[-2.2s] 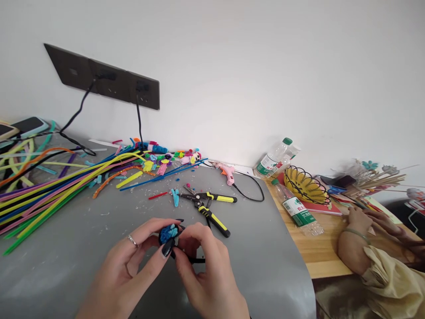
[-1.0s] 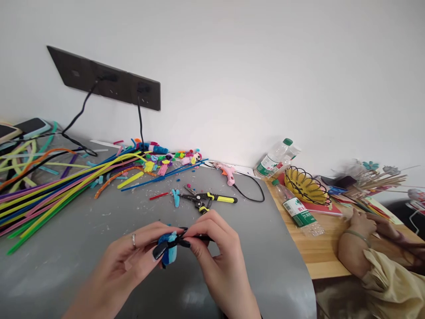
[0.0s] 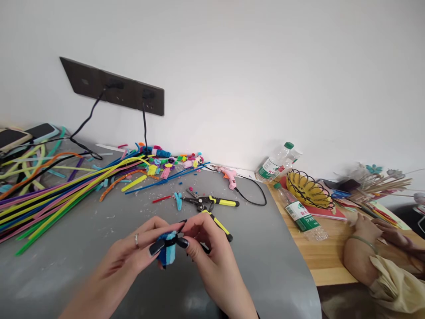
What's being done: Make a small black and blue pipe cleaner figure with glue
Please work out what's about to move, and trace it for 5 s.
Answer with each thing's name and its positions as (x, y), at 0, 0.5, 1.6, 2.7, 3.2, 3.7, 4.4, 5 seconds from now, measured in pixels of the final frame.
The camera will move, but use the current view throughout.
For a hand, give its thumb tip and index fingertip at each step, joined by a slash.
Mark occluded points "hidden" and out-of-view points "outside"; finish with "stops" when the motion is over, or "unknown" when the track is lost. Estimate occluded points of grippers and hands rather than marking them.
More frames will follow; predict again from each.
black and blue pipe cleaner figure: (167, 247) (166, 241) (169, 225) (163, 231) (168, 225) (164, 235) (167, 241) (172, 233)
left hand: (159, 239)/(179, 229) (154, 227)/(166, 209) (166, 228)/(165, 224) (158, 221)/(162, 222) (166, 225)/(165, 222) (160, 221)/(167, 222) (164, 230)/(168, 231) (172, 228)/(172, 224)
right hand: (181, 234)/(180, 236) (172, 233)/(169, 228) (173, 235)/(165, 245) (181, 232)/(173, 241) (181, 228)/(176, 237) (190, 229)/(182, 236) (186, 233)/(177, 240) (191, 237)/(172, 245)

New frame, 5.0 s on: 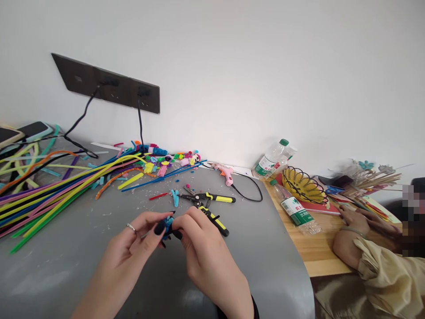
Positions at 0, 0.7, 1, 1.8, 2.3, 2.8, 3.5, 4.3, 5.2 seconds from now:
black and blue pipe cleaner figure: (168, 227) (170, 226) (169, 229) (168, 231) (166, 227) (169, 225) (168, 227) (169, 227) (170, 218)
left hand: (168, 222)/(168, 219) (166, 219)/(171, 214) (164, 217)/(170, 219) (164, 218)/(169, 215) (160, 215)/(159, 216) (168, 219)/(167, 220) (165, 216)/(168, 215) (161, 222)/(170, 216) (168, 217)/(168, 214)
right hand: (187, 230)/(168, 239) (183, 231)/(176, 239) (182, 229)/(179, 237) (181, 229)/(177, 235) (180, 228)/(173, 236) (178, 228)/(170, 234) (182, 226)/(177, 231) (179, 232)/(179, 227) (183, 224)/(173, 230)

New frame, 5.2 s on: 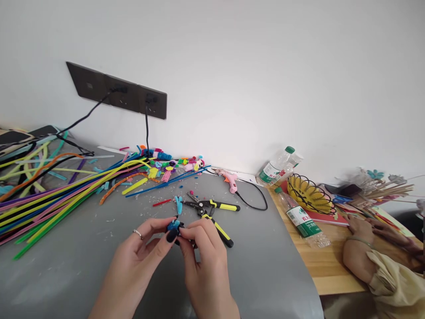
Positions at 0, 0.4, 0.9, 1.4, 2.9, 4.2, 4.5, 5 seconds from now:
black and blue pipe cleaner figure: (175, 228) (170, 229) (168, 238) (168, 239) (171, 235) (174, 238) (179, 242) (178, 240)
left hand: (173, 227)/(172, 223) (169, 226)/(168, 220) (163, 227)/(169, 222) (161, 223)/(167, 218) (167, 228)/(167, 225) (171, 233)/(176, 227) (176, 232)/(187, 223) (173, 227)/(179, 225)
right hand: (187, 234)/(177, 242) (181, 239)/(169, 240) (183, 235)/(177, 243) (176, 238)/(178, 240) (175, 241)/(170, 244) (178, 240)/(185, 238) (176, 248)/(192, 239) (170, 258)/(189, 242)

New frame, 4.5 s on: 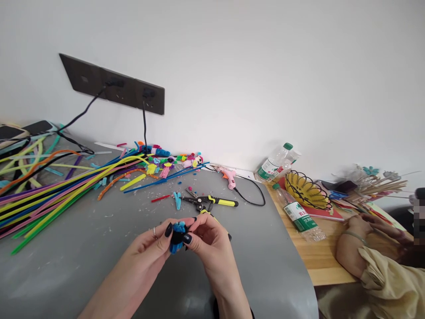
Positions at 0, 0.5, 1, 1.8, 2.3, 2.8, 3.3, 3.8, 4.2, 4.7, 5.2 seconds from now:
black and blue pipe cleaner figure: (178, 236) (177, 234) (176, 230) (181, 235) (182, 233) (173, 227) (160, 225) (162, 230) (166, 227) (165, 222) (166, 226)
pink hot glue gun: (228, 175) (228, 175) (228, 175) (228, 175) (228, 175) (228, 175) (228, 175) (242, 172) (248, 166) (226, 183) (214, 203)
left hand: (175, 226)/(185, 218) (172, 222)/(178, 220) (174, 227)/(179, 221) (180, 231)/(185, 226) (188, 234)/(188, 228) (174, 229)/(177, 224) (153, 227)/(163, 223) (154, 232)/(165, 224) (157, 229)/(168, 222) stops
right hand: (175, 241)/(191, 233) (168, 251)/(187, 236) (172, 236)/(180, 237) (185, 230)/(189, 230) (190, 228)/(193, 238) (207, 206)/(202, 209) (224, 175)/(227, 175) (249, 183)/(247, 175) (247, 179)/(250, 169) (226, 196)/(236, 194) (219, 213)/(224, 208)

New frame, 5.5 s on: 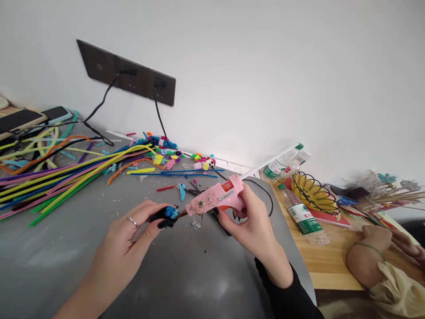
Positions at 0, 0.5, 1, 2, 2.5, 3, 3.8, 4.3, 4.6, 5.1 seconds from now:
black and blue pipe cleaner figure: (170, 214) (168, 215) (166, 218) (163, 222) (163, 222) (162, 221) stops
pink hot glue gun: (218, 197) (219, 198) (221, 204) (221, 212) (221, 212) (220, 213) (221, 213) (220, 213) (213, 212) (211, 200)
left hand: (165, 214)/(173, 214) (167, 214)/(170, 219) (167, 218)/(173, 216) (156, 224)/(170, 218) (157, 224)/(169, 216) (154, 224)/(166, 217) (156, 222)/(168, 214) (155, 222)/(167, 214) (154, 222)/(163, 213) (159, 221)/(164, 215)
right hand: (223, 207)/(228, 203) (228, 207)/(227, 197) (233, 209)/(231, 204) (240, 212)/(238, 214) (241, 211)/(240, 216) (241, 211)/(239, 210) (238, 214)/(239, 205) (237, 216)/(237, 206) (235, 217)/(233, 206) (236, 208)/(239, 216)

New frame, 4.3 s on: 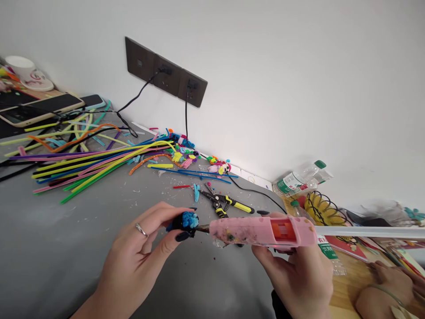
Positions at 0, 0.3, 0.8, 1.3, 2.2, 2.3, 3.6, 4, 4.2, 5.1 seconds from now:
black and blue pipe cleaner figure: (189, 222) (187, 222) (185, 221) (180, 215) (175, 215) (175, 216) (180, 216) stops
pink hot glue gun: (265, 232) (262, 231) (264, 220) (273, 187) (263, 193) stops
yellow and black pliers: (224, 206) (224, 206) (224, 206) (224, 206) (232, 211) (233, 210) (231, 260) stops
left hand: (180, 223)/(193, 217) (179, 223)/(190, 216) (184, 222)/(188, 216) (180, 214)/(181, 211) (176, 215)/(177, 210) (177, 215)/(178, 210) (179, 216)/(181, 210) (179, 215)/(181, 209) (179, 216)/(184, 211) (181, 218)/(183, 213)
right hand: (260, 231)/(262, 221) (258, 232)/(258, 221) (260, 223)/(264, 233) (265, 188)/(271, 191) (242, 233)/(240, 219) (243, 234)/(242, 220) (238, 279)/(239, 249) (240, 275)/(240, 249) (242, 271)/(242, 246) (244, 270)/(244, 248)

